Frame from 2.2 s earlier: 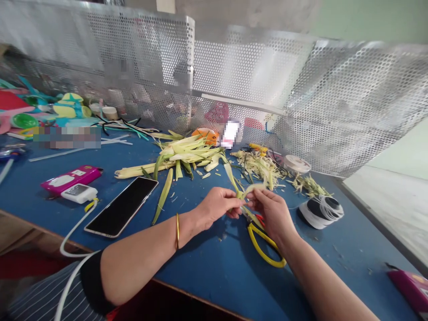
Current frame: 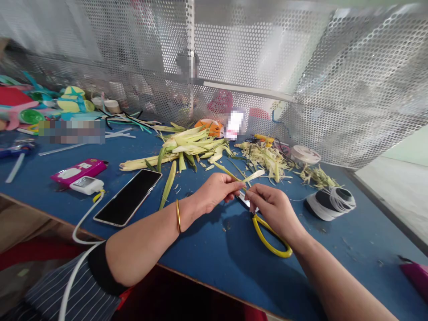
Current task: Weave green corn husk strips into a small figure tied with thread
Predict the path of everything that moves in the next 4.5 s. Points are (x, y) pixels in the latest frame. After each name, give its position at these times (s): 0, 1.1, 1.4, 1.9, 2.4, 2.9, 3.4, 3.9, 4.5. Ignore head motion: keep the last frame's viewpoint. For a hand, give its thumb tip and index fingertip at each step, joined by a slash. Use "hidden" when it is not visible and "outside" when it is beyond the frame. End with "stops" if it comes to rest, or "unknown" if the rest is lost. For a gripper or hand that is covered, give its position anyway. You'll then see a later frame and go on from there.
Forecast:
woven green corn husk figure: (243, 184) (249, 198) (251, 201) (252, 209) (246, 192) (244, 181) (244, 182) (242, 178) (240, 184)
left hand: (251, 183)/(241, 191) (252, 197)/(237, 204) (259, 197)/(253, 211) (259, 207)/(256, 221) (251, 186)/(251, 201) (251, 188)/(250, 189) (249, 187)/(248, 185) (244, 182)/(244, 183) (247, 188)/(243, 189)
right hand: (246, 192)/(248, 205) (250, 185)/(254, 193) (260, 178)/(266, 173) (246, 188)/(253, 197) (272, 176)/(271, 173) (234, 195)/(238, 210) (237, 196)/(238, 210) (250, 190)/(251, 186) (243, 195)/(248, 213)

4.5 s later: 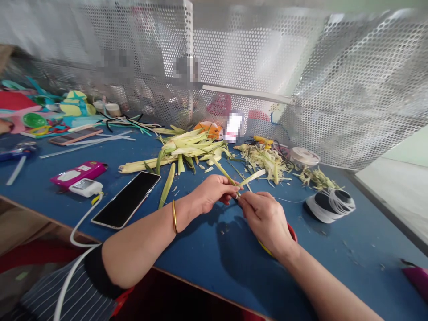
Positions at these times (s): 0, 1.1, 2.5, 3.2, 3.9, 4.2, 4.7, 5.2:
woven green corn husk figure: (239, 186) (237, 186) (246, 208) (236, 183) (239, 185) (236, 176) (232, 173) (228, 176)
left hand: (245, 190)/(242, 191) (248, 186)/(240, 192) (249, 213)/(251, 221) (241, 182)/(241, 188) (244, 189)/(246, 187) (238, 179)/(240, 177) (226, 171)/(233, 173) (234, 171)/(233, 177)
right hand: (241, 197)/(247, 215) (240, 193)/(245, 207) (243, 193)/(245, 203) (247, 191)/(248, 199) (235, 197)/(237, 212) (236, 194)/(234, 207) (244, 190)/(241, 200) (241, 193)/(238, 204)

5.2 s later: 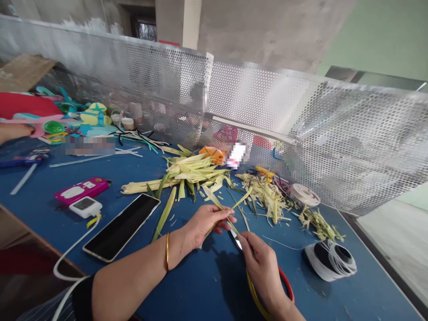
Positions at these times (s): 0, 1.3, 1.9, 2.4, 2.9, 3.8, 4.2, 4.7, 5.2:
woven green corn husk figure: (229, 214) (225, 212) (230, 221) (237, 226) (237, 228) (235, 232) (234, 237) (231, 226) (240, 258)
left hand: (236, 211)/(234, 215) (229, 209)/(229, 211) (235, 216)/(237, 221) (241, 224)/(239, 220) (235, 216)/(231, 226) (242, 234)/(241, 231) (244, 236)/(240, 240) (239, 220)/(235, 229) (250, 264)/(247, 275)
right hand: (240, 236)/(236, 246) (239, 234)/(237, 246) (236, 238)/(235, 250) (249, 231)/(244, 233) (256, 230)/(246, 231) (252, 234)/(242, 233) (251, 235)/(242, 238) (238, 237)/(243, 252) (238, 237)/(238, 245)

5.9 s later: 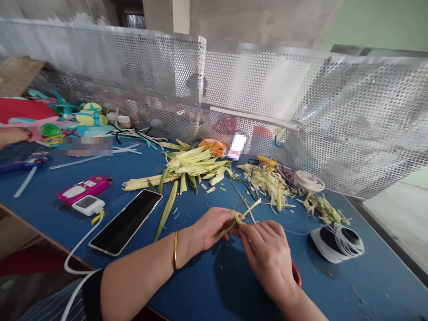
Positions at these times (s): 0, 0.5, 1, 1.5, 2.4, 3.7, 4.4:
woven green corn husk figure: (238, 221) (239, 221) (241, 223) (243, 223) (234, 212) (246, 221) (243, 218)
left hand: (243, 217)/(244, 221) (248, 222)/(246, 221) (248, 232)/(248, 226) (244, 224)/(248, 218) (237, 212)/(236, 205) (245, 223)/(248, 223) (240, 219)/(237, 214)
right hand: (244, 231)/(239, 234) (241, 233)/(236, 238) (235, 241)/(227, 245) (247, 222)/(252, 232) (244, 227)/(234, 217) (253, 221)/(255, 226) (256, 217)/(251, 220)

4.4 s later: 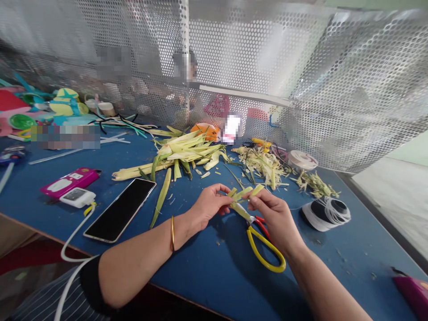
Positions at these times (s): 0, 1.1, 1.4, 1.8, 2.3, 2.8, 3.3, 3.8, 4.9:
woven green corn husk figure: (236, 199) (238, 204) (239, 204) (239, 207) (245, 222) (247, 228) (242, 209) (240, 204) (237, 195)
left hand: (234, 199)/(231, 195) (244, 206)/(235, 201) (238, 206)/(240, 204) (239, 211)/(242, 213) (243, 228)/(233, 232) (253, 238)/(241, 241) (244, 210)/(240, 218) (242, 206)/(238, 210) (247, 205)/(241, 205)
right hand: (249, 196)/(244, 199) (240, 206)/(244, 220) (244, 205)/(247, 207) (245, 204)/(245, 198) (247, 197)/(251, 208) (244, 197)/(248, 209) (247, 193)/(244, 204) (251, 195)/(248, 193) (237, 213)/(230, 213)

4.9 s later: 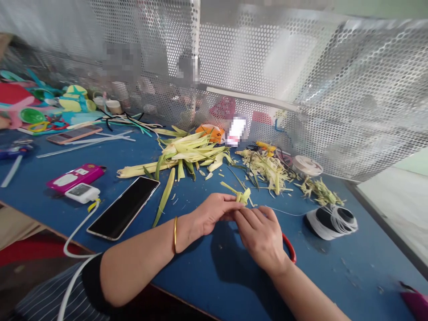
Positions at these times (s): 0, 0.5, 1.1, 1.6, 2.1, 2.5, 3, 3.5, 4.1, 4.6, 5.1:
woven green corn husk figure: (241, 198) (239, 198) (236, 193) (235, 196) (244, 212) (246, 213) (247, 218) (249, 224) (243, 204) (244, 199) (242, 199)
left hand: (252, 209)/(246, 208) (248, 201)/(242, 200) (241, 193)/(239, 190) (241, 197)/(238, 197) (256, 211)/(247, 220) (247, 219)/(242, 220) (251, 227)/(247, 228) (255, 227)/(238, 232) (249, 199)/(245, 212) (249, 203)/(245, 200) (244, 203)/(244, 193)
right hand: (241, 217)/(234, 216) (231, 234)/(222, 231) (245, 210)/(246, 201) (242, 210)/(245, 225) (244, 202)/(247, 212) (253, 199)/(255, 208) (256, 197)/(257, 200) (247, 201)/(250, 212) (269, 197)/(264, 196) (233, 212)/(235, 222) (237, 214)/(239, 227)

